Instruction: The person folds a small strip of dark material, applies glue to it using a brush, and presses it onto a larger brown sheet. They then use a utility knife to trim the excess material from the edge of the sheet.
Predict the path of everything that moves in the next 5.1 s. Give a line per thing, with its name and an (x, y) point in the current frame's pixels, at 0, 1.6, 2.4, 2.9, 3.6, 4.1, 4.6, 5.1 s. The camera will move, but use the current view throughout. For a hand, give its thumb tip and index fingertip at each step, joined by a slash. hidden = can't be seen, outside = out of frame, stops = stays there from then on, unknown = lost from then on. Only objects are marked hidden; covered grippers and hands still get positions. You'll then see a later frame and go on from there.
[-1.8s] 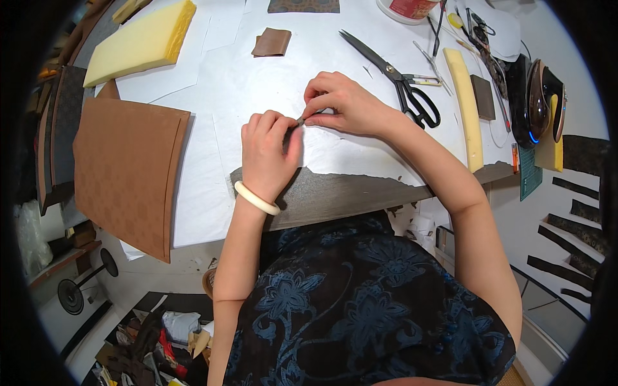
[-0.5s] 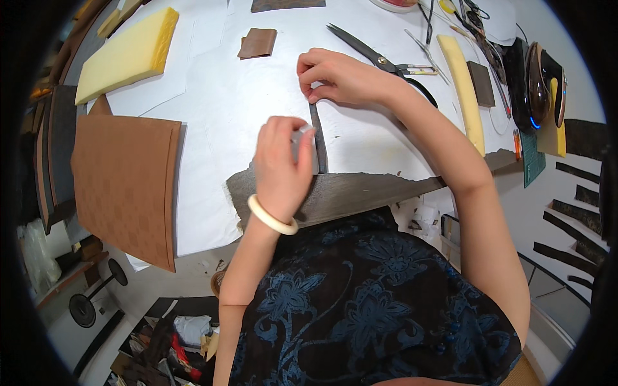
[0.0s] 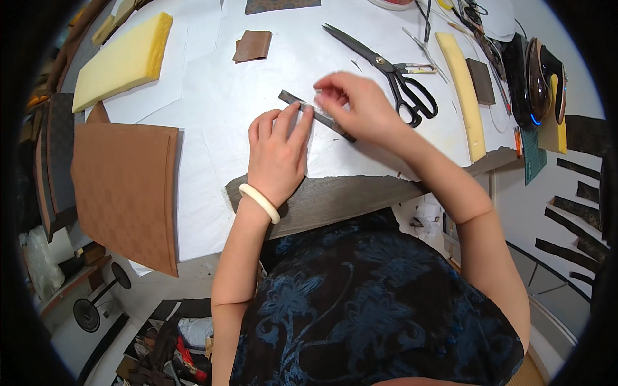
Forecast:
narrow dark fabric strip: (318, 116) (300, 103) (289, 93) (306, 112) (312, 123) (316, 127) stops
left hand: (301, 138)/(309, 112) (303, 139)/(291, 104) (304, 133)/(292, 100) (301, 132)/(292, 99) (304, 143)/(303, 108) (304, 146)/(305, 111) stops
right hand: (318, 99)/(319, 88) (306, 109)/(306, 101) (314, 127)/(301, 102) (325, 137)/(313, 113) (319, 123)/(313, 108) (294, 91)/(292, 89) stops

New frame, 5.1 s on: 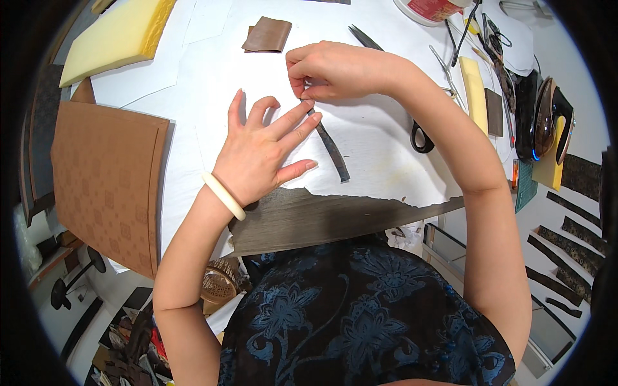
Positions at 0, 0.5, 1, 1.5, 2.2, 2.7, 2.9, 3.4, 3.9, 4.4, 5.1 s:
mini iron with yellow handle: hidden hidden hidden hidden hidden hidden outside hidden (370, 91) (361, 88) (350, 76)
left hand: (311, 162)/(315, 116) (310, 161)/(319, 117) (312, 159)/(316, 114) (311, 154)/(317, 111) (310, 180)/(323, 126) (309, 187)/(323, 130) (311, 188)/(326, 130) (310, 181)/(322, 124) stops
right hand: (307, 93)/(305, 90) (334, 67)/(331, 62) (333, 150)/(337, 134) (340, 162)/(336, 138) (353, 148)/(348, 125) outside outside unknown

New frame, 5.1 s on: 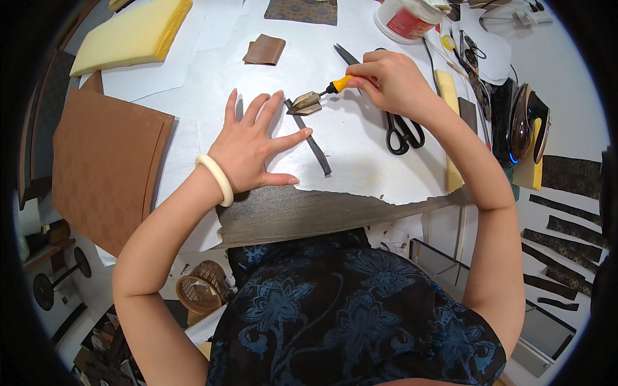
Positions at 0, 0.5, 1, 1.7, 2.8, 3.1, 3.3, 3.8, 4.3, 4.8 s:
mini iron with yellow handle: (333, 88) (329, 85) (324, 80) (359, 83) (342, 102) (346, 110) (349, 115) outside hidden hidden
left hand: (297, 181)/(308, 130) (299, 183)/(306, 130) (298, 183)/(306, 131) (298, 182)/(305, 130) (297, 183)/(299, 121) (298, 181)/(293, 112) (297, 180)/(298, 118) (298, 180)/(299, 125) (270, 142)/(271, 103) (287, 153)/(304, 124)
right hand: (350, 83)/(352, 76) (348, 79)/(349, 72) (342, 74)/(342, 68) (374, 80)/(377, 76) (359, 97)/(359, 91) (363, 107)/(364, 100) (368, 109)/(369, 102) outside outside (335, 145)/(340, 133)

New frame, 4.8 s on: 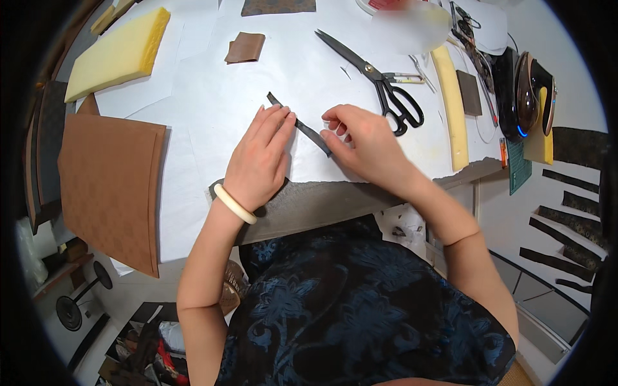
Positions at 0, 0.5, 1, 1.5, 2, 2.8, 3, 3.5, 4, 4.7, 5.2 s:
narrow dark fabric strip: (300, 125) (301, 126) (304, 127) (302, 127) (302, 127) (302, 127) (303, 125) (304, 128) (303, 127) (302, 126) (287, 115)
left hand: (279, 147)/(292, 117) (286, 149)/(290, 118) (297, 155)/(299, 119) (312, 172)/(311, 126) (317, 180)/(313, 127) (320, 187)/(321, 133) (322, 191)/(327, 137) (320, 191)/(327, 137) (321, 188)/(322, 130) (319, 192)/(327, 140) (297, 192)/(308, 139)
right hand: (325, 133)/(329, 121) (323, 148)/(316, 134) (331, 160)/(320, 134) (335, 158)/(323, 139) (335, 160)/(327, 144) (340, 167)/(331, 146) (345, 169)/(335, 150) (334, 158)/(337, 149) (337, 158)/(337, 153) (344, 168)/(334, 148) outside

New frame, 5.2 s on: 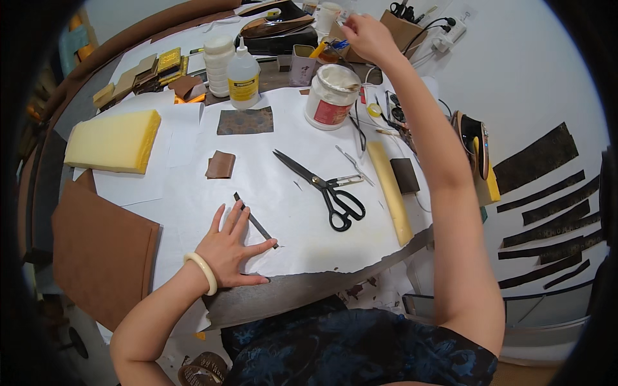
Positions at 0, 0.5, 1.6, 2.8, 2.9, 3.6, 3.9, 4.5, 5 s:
mini iron with yellow handle: (321, 48) (325, 38) (311, 186) (294, 205) (294, 205) (299, 215) (302, 220) (309, 229) (323, 238)
left hand: (268, 283)/(274, 241) (269, 286)/(275, 243) (268, 280)/(273, 240) (268, 279)/(273, 238) (267, 279)/(273, 238) (267, 279)/(265, 222) (266, 279)/(259, 220) unknown
right hand: (339, 30)/(344, 30) (334, 33)/(344, 34) (321, 184)/(329, 182) (302, 201)/(312, 196) (303, 202)/(312, 197) (310, 213)/(320, 210) (313, 221)/(323, 218) (320, 231)/(329, 229) (334, 235)/(342, 231)

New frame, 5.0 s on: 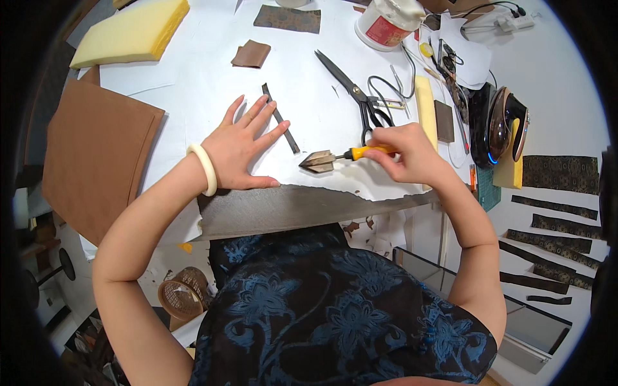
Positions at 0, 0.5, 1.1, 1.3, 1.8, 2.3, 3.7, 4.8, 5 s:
narrow dark fabric strip: (280, 119) (278, 116) (282, 121) (279, 119) (279, 118) (279, 120) (275, 123) (267, 131) (286, 138)
mini iron with yellow handle: (351, 154) (367, 84) (320, 96) (326, 112) (348, 144) (327, 109) (315, 87) outside outside
left hand: (277, 184)/(284, 119) (276, 167)/(271, 99) (262, 153)/(268, 101) (266, 154)/(274, 107) (275, 169)/(288, 132) (282, 182)/(291, 140) (279, 195)/(291, 144) (279, 180)/(288, 147) (279, 146)/(282, 133)
right hand: (367, 152)/(376, 150) (386, 86)/(404, 85) (329, 94)/(344, 91) (339, 109)/(353, 107) (360, 139)/(376, 137) (340, 106)/(353, 103) (328, 83)/(339, 80) outside outside

